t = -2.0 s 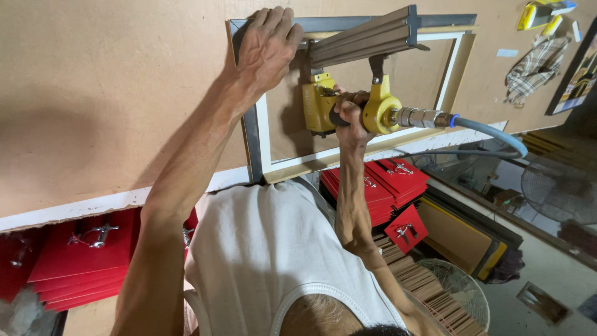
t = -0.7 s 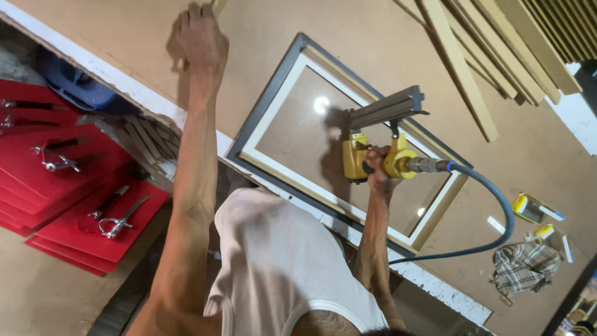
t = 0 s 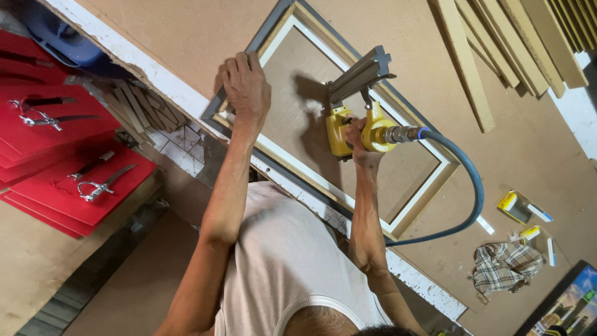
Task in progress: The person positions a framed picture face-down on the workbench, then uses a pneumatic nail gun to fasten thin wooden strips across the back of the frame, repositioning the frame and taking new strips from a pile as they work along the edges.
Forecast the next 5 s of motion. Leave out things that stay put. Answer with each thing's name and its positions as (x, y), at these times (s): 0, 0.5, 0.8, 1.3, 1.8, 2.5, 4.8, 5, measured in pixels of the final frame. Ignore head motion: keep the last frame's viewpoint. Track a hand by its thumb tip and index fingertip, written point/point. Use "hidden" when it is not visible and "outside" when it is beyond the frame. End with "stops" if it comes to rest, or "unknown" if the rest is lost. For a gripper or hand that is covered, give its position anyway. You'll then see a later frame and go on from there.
yellow pneumatic nail gun: (359, 117) (354, 90) (341, 56) (340, 54) (334, 76) (307, 97) (451, 257) (451, 257)
short wooden strip: (261, 56) (265, 64) (269, 63) (271, 65) (269, 63) (259, 73) hidden hidden
left hand: (251, 79)/(250, 58) (257, 82)/(255, 58) (260, 86)/(259, 60) (261, 86)/(261, 62) (261, 86)/(257, 60) (246, 104)/(242, 89) unknown
right hand: (349, 129)/(361, 124) (349, 105)/(356, 103) (341, 75)/(343, 75) (339, 72)/(345, 70) (329, 93)/(337, 95) (304, 117)/(311, 116) (355, 243)/(352, 239) (328, 228)/(328, 225)

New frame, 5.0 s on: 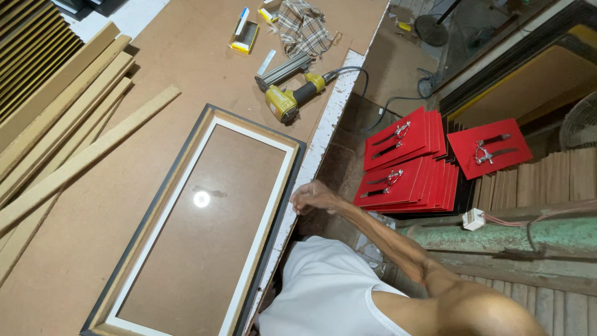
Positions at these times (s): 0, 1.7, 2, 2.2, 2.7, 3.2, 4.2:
black picture frame with white mat: (201, 229) outside outside outside outside stops

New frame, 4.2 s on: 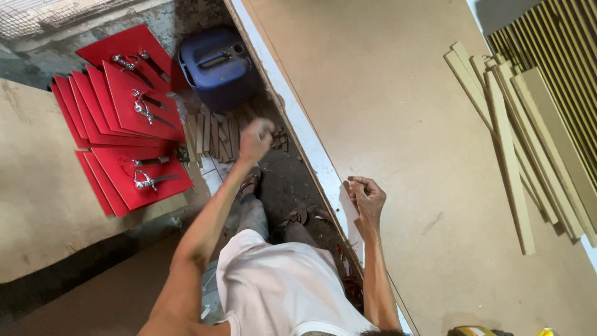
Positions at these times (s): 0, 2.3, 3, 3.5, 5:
left hand: (270, 131)/(273, 125) outside (284, 230)/(291, 233) (282, 224)/(287, 229) (390, 160)/(391, 146)

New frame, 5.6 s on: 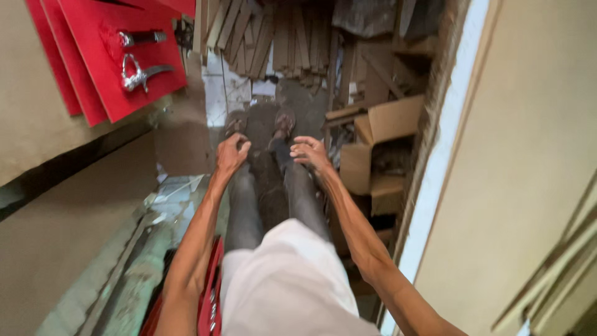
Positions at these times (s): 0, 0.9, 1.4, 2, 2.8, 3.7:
bundle of short wooden strips: (252, 39) (244, 38) (240, 47) (256, 56) (403, 62) (534, 137)
left hand: (257, 134)/(253, 129) (255, 21)/(215, 3) (256, 37)/(225, 25) (273, 78)/(234, 44) (359, 140)/(356, 88) (527, 143)/(572, 61)
right hand: (294, 136)/(291, 131) (248, 28)/(248, 29) (244, 45)/(241, 46) (254, 66)/(256, 69) (385, 171)/(427, 107) (552, 157)/(534, 142)

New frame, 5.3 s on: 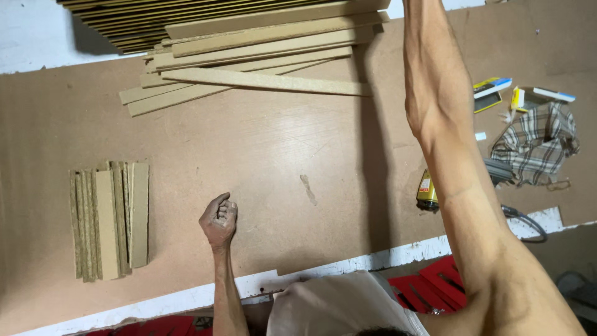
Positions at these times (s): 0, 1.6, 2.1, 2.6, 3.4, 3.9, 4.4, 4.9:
yellow pneumatic nail gun: (431, 189) (431, 189) (454, 185) (465, 192) (450, 187) (450, 185) (446, 179) (393, 164)
long wooden strip: (266, 81) hidden hidden (264, 96) (278, 148) (279, 146) (279, 148) (265, 155)
left hand: (233, 203)/(227, 195) (179, 266)/(174, 256) (244, 139)/(245, 131) (269, 99)/(275, 90) (273, 150)/(282, 142) (277, 149)/(288, 136) (283, 148)/(295, 137) (282, 153)/(289, 149)
right hand: outside (395, 199)/(396, 193) (475, 199)/(473, 197) (490, 194)/(499, 192) (458, 186)/(464, 185) (467, 184)/(466, 189) (464, 183)/(463, 182) (406, 166)/(407, 168)

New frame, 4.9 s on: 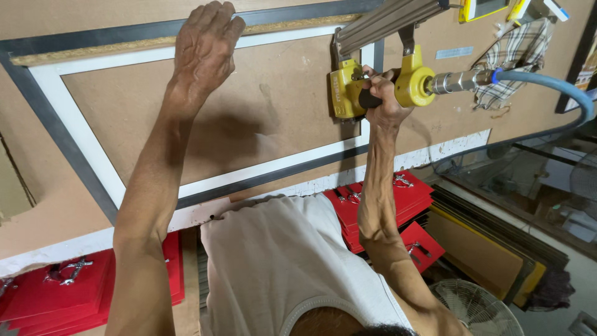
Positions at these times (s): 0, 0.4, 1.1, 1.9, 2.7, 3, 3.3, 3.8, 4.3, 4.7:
yellow pneumatic nail gun: (373, 77) (374, 77) (308, 80) (256, 91) (215, 102) (253, 97) (296, 66) (260, 47) stops
long wooden strip: (196, 40) (194, 41) (199, 34) (206, 29) (192, 33) (209, 26) (211, 8) stops
short wooden strip: hidden hidden hidden hidden hidden hidden (28, 93) (14, 141) (2, 135) (93, 107)
left hand: (220, 34)/(232, 29) (222, 38)/(235, 30) (242, 42)/(250, 27) (172, 34)/(182, 25) (159, 43)/(159, 29) (178, 26)/(179, 8) (107, 49)/(92, 11) outside (4, 112)/outside (110, 112)/(84, 102)
right hand: (382, 78)/(383, 81) (387, 84)/(391, 79) (323, 90)/(331, 75) (272, 96)/(277, 88) (236, 107)/(238, 110) (274, 105)/(275, 94) (309, 72)/(314, 56) (267, 54)/(268, 43) (265, 56)/(267, 46) (271, 59)/(270, 50)

